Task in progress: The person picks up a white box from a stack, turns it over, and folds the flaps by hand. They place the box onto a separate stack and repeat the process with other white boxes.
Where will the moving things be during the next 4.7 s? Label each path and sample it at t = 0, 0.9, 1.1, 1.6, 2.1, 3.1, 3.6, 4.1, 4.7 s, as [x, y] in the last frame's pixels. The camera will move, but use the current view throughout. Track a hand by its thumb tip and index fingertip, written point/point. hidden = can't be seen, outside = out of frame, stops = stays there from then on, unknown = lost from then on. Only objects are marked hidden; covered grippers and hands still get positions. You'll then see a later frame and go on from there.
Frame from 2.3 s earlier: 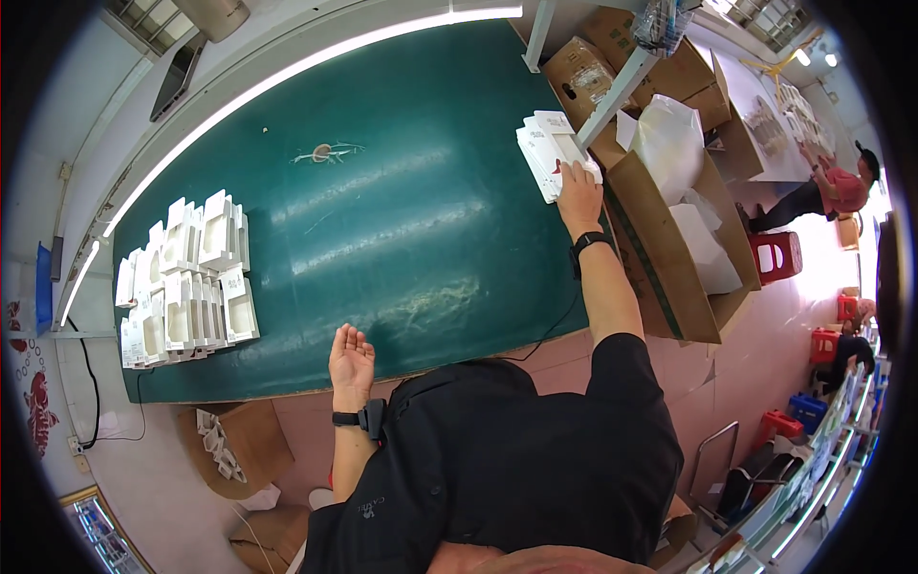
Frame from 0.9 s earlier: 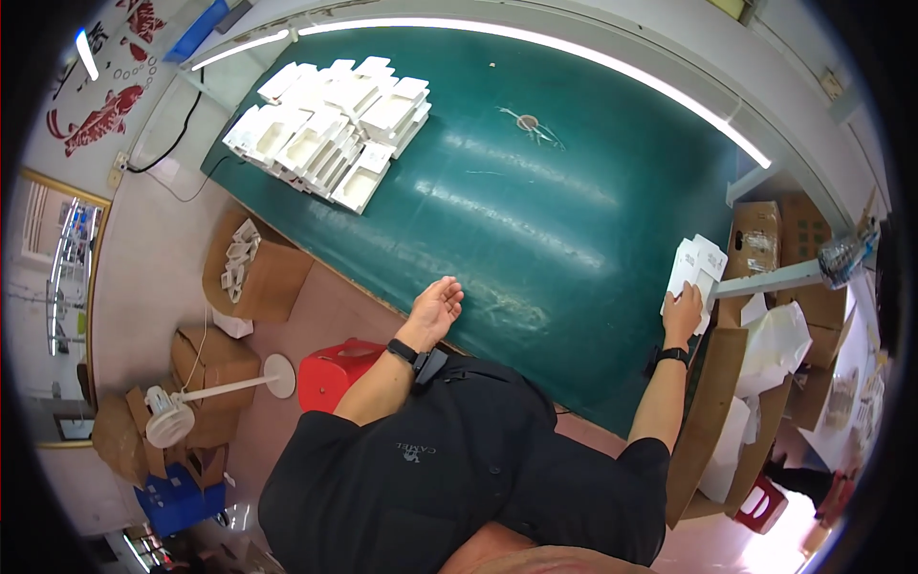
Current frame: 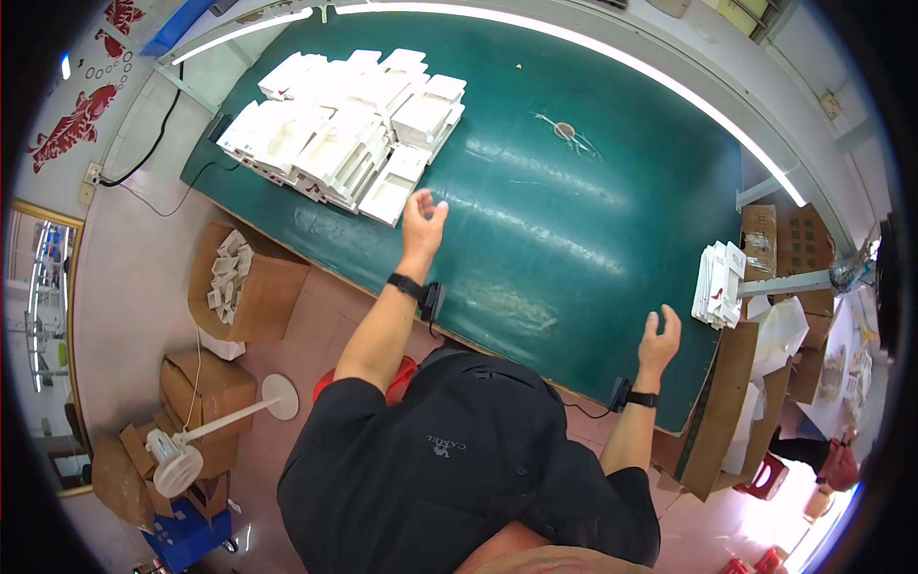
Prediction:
white window box: [427, 109] [430, 106] [430, 105] [432, 107] [507, 187] [507, 242] [476, 215] [472, 213] [487, 220]
left hand: [444, 204]/[427, 193] [438, 135]/[402, 115] [438, 134]/[403, 116] [437, 136]/[404, 118] [488, 231]/[458, 183] [473, 240]/[502, 240] [452, 213]/[483, 212] [454, 212]/[480, 213] [464, 220]/[488, 214]
right hand: [657, 315]/[668, 308] [571, 348]/[580, 338] [571, 354]/[579, 343] [565, 356]/[574, 346] [530, 274]/[540, 264] [525, 288]/[535, 255] [473, 256]/[495, 226] [488, 254]/[505, 225] [484, 258]/[517, 219]

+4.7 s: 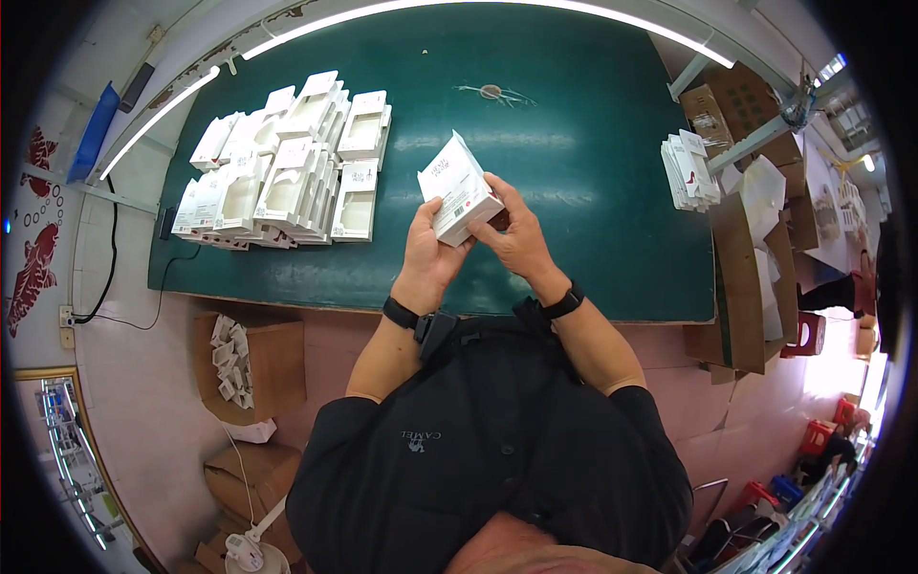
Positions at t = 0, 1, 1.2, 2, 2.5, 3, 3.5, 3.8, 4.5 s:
right hand: [472, 225]/[486, 178] [481, 227]/[489, 183] [488, 218]/[497, 182] [474, 216]/[483, 189] [455, 238]/[466, 197] [465, 228]/[468, 201] [472, 220]/[466, 205] [474, 226]/[463, 215] [506, 227]/[500, 221]

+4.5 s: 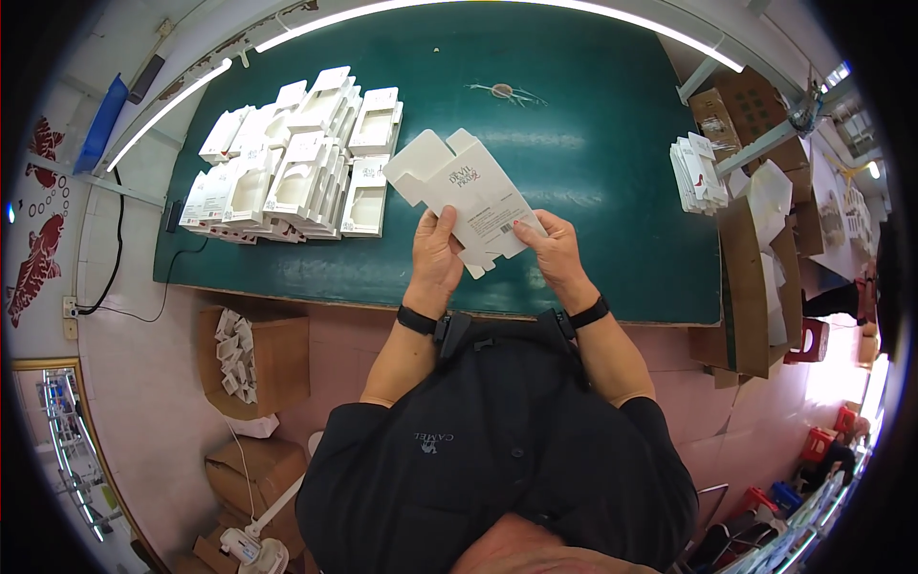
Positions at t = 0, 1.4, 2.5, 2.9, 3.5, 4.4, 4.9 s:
white window box: [466, 198] [449, 203] [461, 202] [466, 203] [629, 174] [713, 174] [703, 172]
left hand: [447, 208]/[455, 197] [455, 216]/[455, 198] [450, 220]/[453, 204] [451, 219]/[456, 205] [445, 230]/[451, 227] [453, 257]/[455, 255] [446, 256]/[447, 254]
right hand: [517, 225]/[511, 219] [503, 239]/[498, 220] [518, 228]/[516, 218] [502, 242]/[494, 243] [647, 213]/[639, 217] [716, 200]/[711, 200] [720, 211]/[707, 219]

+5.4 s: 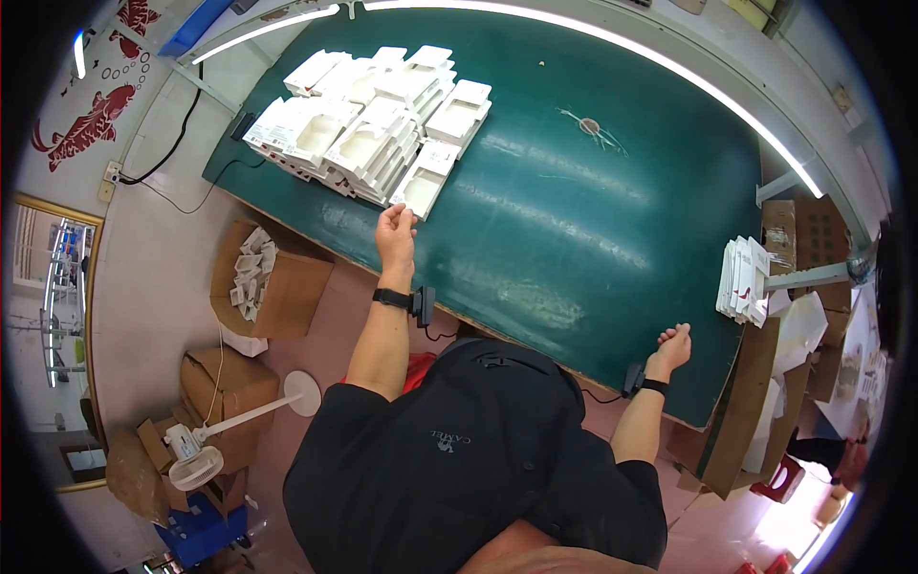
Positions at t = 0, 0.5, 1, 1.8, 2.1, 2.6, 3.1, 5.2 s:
white window box: [425, 181] [425, 176] [439, 189] [501, 207] [504, 213] [505, 206] [506, 214] [508, 216]
left hand: [407, 211]/[405, 208] [433, 209]/[403, 188] [447, 225]/[417, 200] [479, 215]/[497, 212] [479, 214]/[506, 214] [489, 218]/[514, 224] [489, 208]/[510, 205] [487, 217]/[508, 213]
right hand: [688, 325]/[676, 326] [634, 313]/[625, 316] [586, 286]/[580, 289] [519, 236]/[524, 219] [501, 249]/[526, 219] [507, 247]/[533, 224] [519, 248]/[539, 213] [542, 238]/[551, 219]

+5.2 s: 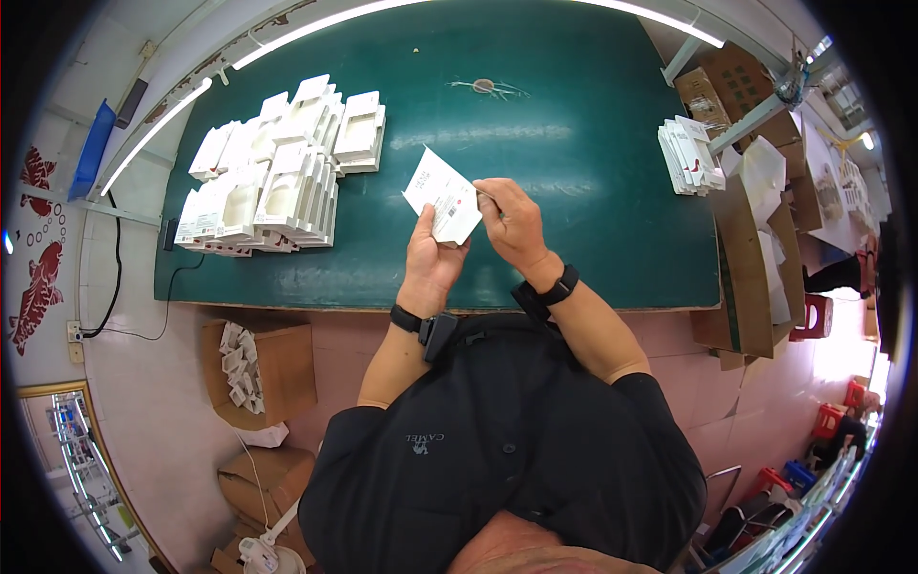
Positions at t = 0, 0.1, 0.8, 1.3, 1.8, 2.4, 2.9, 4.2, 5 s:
white window box: [443, 197] [445, 196] [434, 192] [429, 190] [428, 190] [424, 190] [424, 192] [432, 208] [462, 186]
left hand: [425, 207]/[442, 195] [426, 206]/[444, 194] [414, 202]/[438, 184] [417, 203]/[437, 188] [416, 202]/[433, 190] [414, 208]/[435, 195] [414, 207]/[436, 195] [408, 211]/[410, 192] [432, 213]/[430, 202]
right hand: [483, 200]/[482, 179] [484, 196]/[484, 176] [442, 234]/[447, 199] [452, 223]/[455, 194] [457, 225]/[447, 198] [454, 230]/[444, 213] [458, 227]/[452, 217] [482, 219]/[479, 212] [500, 214]/[499, 205]

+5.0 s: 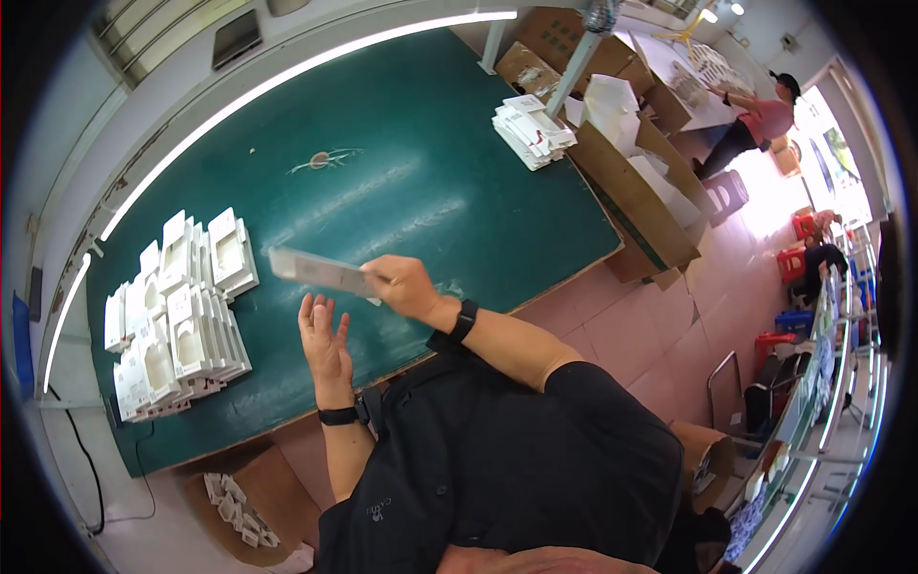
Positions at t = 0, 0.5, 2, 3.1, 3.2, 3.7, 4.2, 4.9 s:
white window box: [324, 273] [316, 287] [546, 127] [539, 127] stops
left hand: [312, 307]/[308, 296] [322, 309]/[316, 293] [339, 318]/[340, 312] [349, 313]/[351, 309] [348, 315]/[350, 310] [348, 312]/[349, 309] [252, 348]/[248, 353] [200, 361]/[205, 370]
right hand: [369, 280]/[364, 272] [370, 319]/[363, 297] [560, 147]/[558, 149] [558, 145]/[557, 158] [559, 143]/[558, 158] [547, 178]/[541, 192] [483, 238]/[483, 246] [438, 275]/[439, 277]

